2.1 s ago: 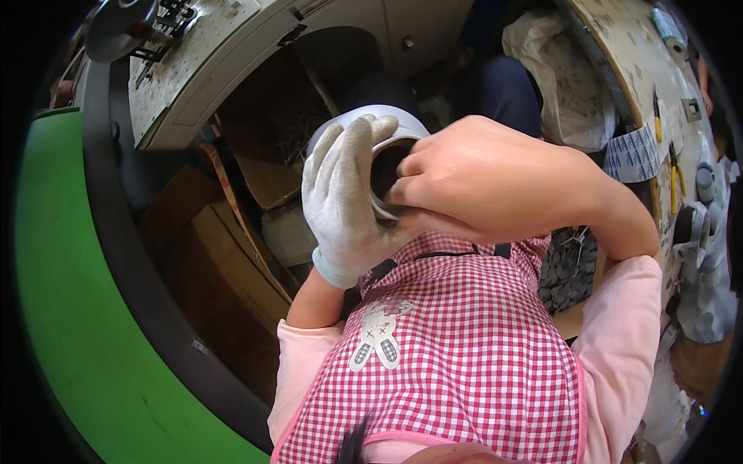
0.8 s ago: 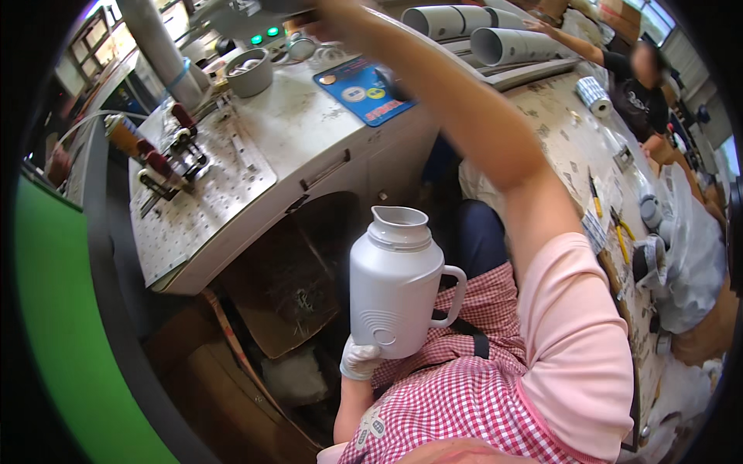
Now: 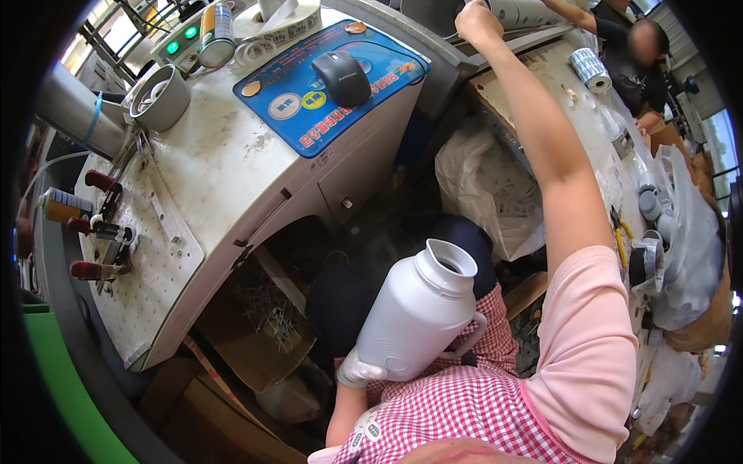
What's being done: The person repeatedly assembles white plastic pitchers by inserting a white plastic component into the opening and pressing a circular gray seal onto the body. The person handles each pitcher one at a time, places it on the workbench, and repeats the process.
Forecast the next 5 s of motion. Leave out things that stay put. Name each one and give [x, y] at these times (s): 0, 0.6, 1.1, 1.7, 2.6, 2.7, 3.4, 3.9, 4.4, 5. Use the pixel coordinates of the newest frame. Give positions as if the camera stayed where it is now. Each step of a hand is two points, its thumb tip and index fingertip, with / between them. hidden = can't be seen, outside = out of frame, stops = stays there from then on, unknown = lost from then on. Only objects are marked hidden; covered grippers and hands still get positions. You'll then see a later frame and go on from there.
white plastic pitcher: [416, 313] [420, 318] [419, 316] [385, 325] [360, 334] [352, 335] [371, 339] [369, 337] [357, 330] [356, 331]
round gray seal: hidden hidden hidden hidden [388, 365] [384, 361] [403, 363] [396, 361] [370, 351] [375, 352]
left hand: [379, 353]/[387, 326] [378, 357]/[384, 330] [375, 360]/[379, 328] [366, 374]/[374, 353] [381, 376]/[370, 352] [381, 377]/[368, 354] [398, 372]/[385, 352] [391, 369]/[380, 352] [356, 365]/[356, 347] [368, 365]/[363, 344]
right hand: [468, 10]/[477, 7] [443, 16]/[443, 19] [467, 45]/[463, 54] [520, 312]/[522, 309] [399, 361]/[391, 353] [394, 356]/[390, 347] [402, 360]/[412, 351] [397, 351]/[422, 340] [367, 357]/[390, 316] [373, 351]/[390, 311]

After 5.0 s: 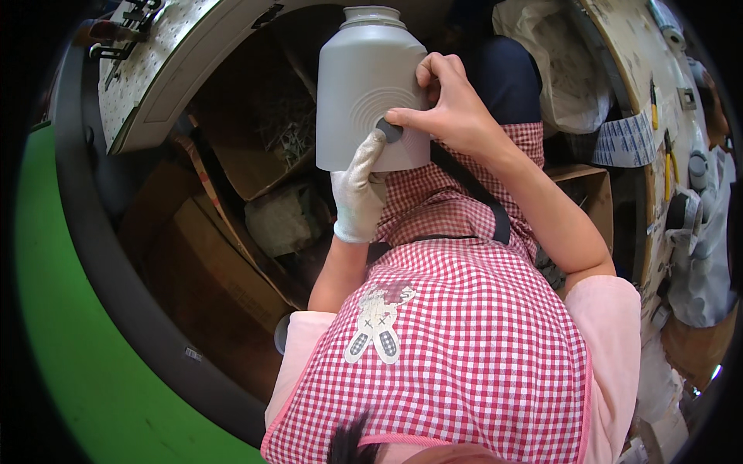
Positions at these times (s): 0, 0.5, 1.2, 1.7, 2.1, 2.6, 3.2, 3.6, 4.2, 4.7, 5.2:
white plastic pitcher: [373, 95] [366, 94] [355, 98] [364, 94] [370, 95] [409, 71] [429, 52] [256, 73] hidden hidden hidden
round gray seal: [389, 129] [357, 130] [341, 113] [381, 99] [392, 93] [393, 113] [391, 102] [325, 139] hidden hidden hidden
yellow-handled knife: [654, 106] [654, 106] [657, 89] [411, 115] [433, 117] [556, 77] [561, 52] [639, 44] [657, 87] stops
left hand: [376, 142]/[377, 118] [366, 147]/[360, 121] [338, 137]/[339, 115] [363, 124]/[370, 103] [378, 116]/[387, 102] [382, 132]/[377, 106] [300, 108]/[296, 86] [206, 123]/[199, 98] unknown
right hand: [387, 123]/[418, 84] [378, 130]/[410, 91] [649, 69]/[649, 69] [433, 136]/[394, 98] [460, 136]/[410, 98] [545, 37]/[513, 25] [538, 14]/outside [626, 32]/[636, 38] [507, 54]/[502, 40] [479, 57]/[476, 49] [489, 52]/[485, 42]

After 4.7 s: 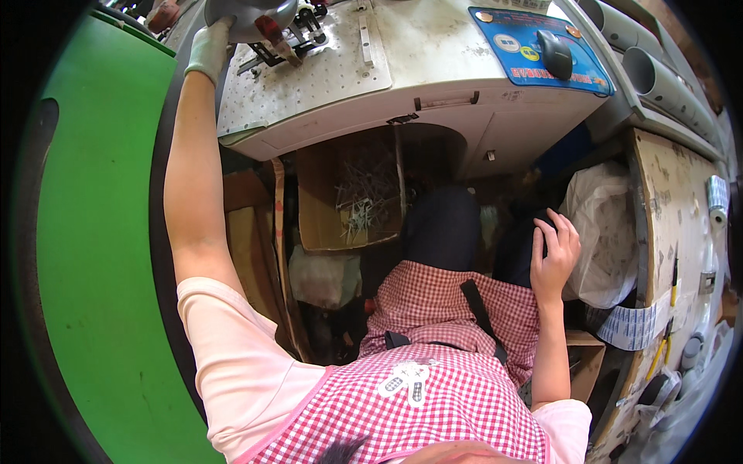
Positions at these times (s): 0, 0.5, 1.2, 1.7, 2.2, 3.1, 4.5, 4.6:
white plastic pitcher: [279, 366] [279, 366] [307, 260] [456, 311] [386, 255] [412, 290] [359, 207] [361, 205]
yellow-handled knife: [674, 281] [674, 281] [674, 281] [674, 281] [673, 271] [445, 279] [674, 260] [674, 259]
white plastic sprue: hidden hidden hidden [454, 259] [335, 271] [415, 312] hidden hidden
left hand: [232, 16]/[234, 21] [259, 250]/[258, 240] [276, 303]/[264, 283] [442, 316]/[468, 264] [371, 276]/[351, 249] [423, 316]/[420, 296] [340, 207]/[304, 186] [340, 208]/[305, 188]
right hand: [541, 230]/[542, 222] [551, 227]/[552, 216] [465, 241]/[438, 234] [491, 285]/[463, 260] [676, 259]/[675, 258] [447, 286]/[464, 275] [676, 248]/[684, 252] [673, 246]/[682, 248]

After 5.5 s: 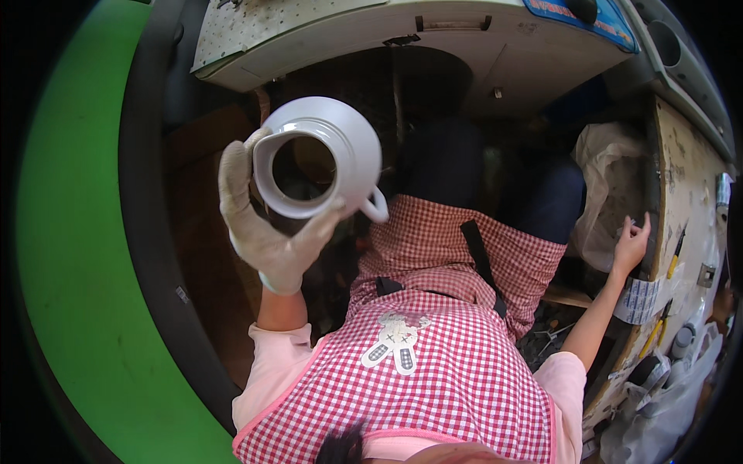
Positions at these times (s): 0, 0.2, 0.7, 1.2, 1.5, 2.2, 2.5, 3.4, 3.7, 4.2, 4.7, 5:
white plastic pitcher: [319, 157] [411, 199] [433, 218] [432, 217] [440, 195] [438, 182] [446, 186] [425, 152] [417, 148] [426, 150] [476, 197] [474, 193]
white plastic ring: hidden [591, 182] [440, 245] hidden hidden hidden hidden hidden hidden hidden hidden hidden
left hand: [355, 196]/[253, 130] [422, 240]/[358, 136] [452, 268]/[427, 195] [459, 275]/[451, 209] [418, 213]/[381, 151] [388, 202]/[412, 180] [377, 201]/[405, 173] [358, 163]/[382, 150] [355, 166]/[375, 152] [370, 204]/[370, 183] [432, 232]/[446, 210] [430, 214]/[443, 192]
right hand: [626, 218]/[633, 211] [603, 209]/[598, 193] [467, 280]/[447, 255] [465, 272]/[463, 261] [491, 236]/[497, 218] outside unknown

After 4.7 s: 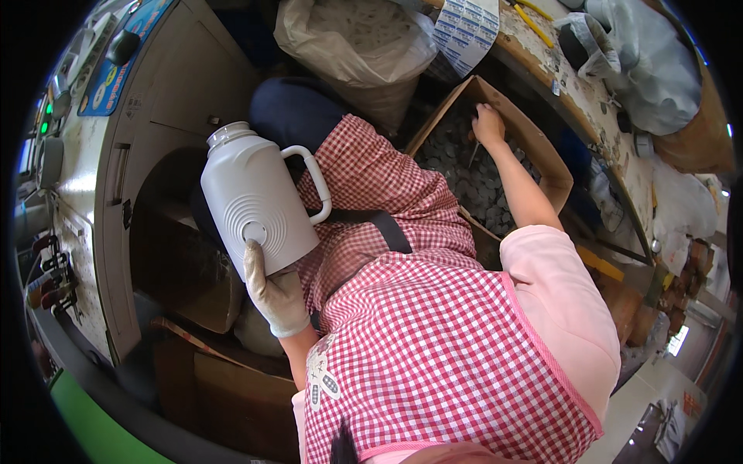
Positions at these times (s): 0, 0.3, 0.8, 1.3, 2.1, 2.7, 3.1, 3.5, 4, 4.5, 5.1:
white plastic pitcher: [258, 201] [244, 207] [228, 210] [228, 212] [232, 207] [230, 214] [221, 212] [207, 213] [196, 230] [205, 229] [210, 214]
round gray seal: hidden hidden [269, 214] [265, 222] [268, 223] [259, 231] [235, 235] [220, 239] [200, 237] [209, 227] [214, 206]
yellow-handled knife: outside outside outside outside outside outside outside outside [339, 43] [226, 233] [225, 222]
left hand: [279, 253]/[253, 239] [243, 259]/[236, 236] [247, 241]/[243, 221] [251, 240]/[245, 223] [261, 231]/[246, 219] [249, 237]/[238, 224] [245, 243]/[231, 229] [234, 243]/[223, 228] [213, 262]/[198, 243] [211, 254]/[208, 231] [220, 228]/[225, 207]
right hand: [474, 112]/[475, 108] [469, 107]/[469, 109] [274, 215]/[275, 211] [271, 215]/[265, 210] [266, 215]/[273, 207] [246, 222]/[281, 186] [244, 235]/[257, 185] outside [306, 11]/[290, 21] [257, 218]/[210, 228] [253, 204]/[224, 199]

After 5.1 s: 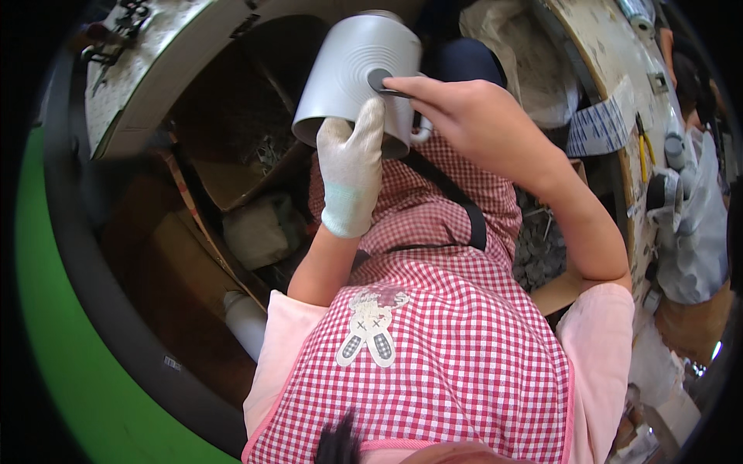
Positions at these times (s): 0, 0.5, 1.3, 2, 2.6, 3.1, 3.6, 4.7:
white plastic pitcher: [360, 84] [378, 75] hidden hidden hidden hidden hidden hidden
white plastic pitcher: [246, 322] [246, 322] [246, 322] [246, 322] [257, 320] [263, 318] [219, 302] [304, 126]
round gray seal: [380, 80] [341, 119] hidden hidden hidden hidden hidden hidden
yellow-handled knife: [412, 96] [484, 42] [602, 57] [614, 65] [614, 65] [614, 65] [614, 65] [610, 60]
white plastic sprue: hidden hidden hidden hidden hidden hidden [180, 297] [227, 47]
left hand: [373, 99]/[381, 90] [331, 113]/[329, 99] unknown
right hand: [423, 109]/[399, 82] [458, 19]/[461, 1] [595, 48]/[609, 51] [444, 63]/[443, 53] [457, 58]/[453, 48] [450, 56]/[446, 44] [432, 59]/[431, 46] [612, 44]/[603, 38]

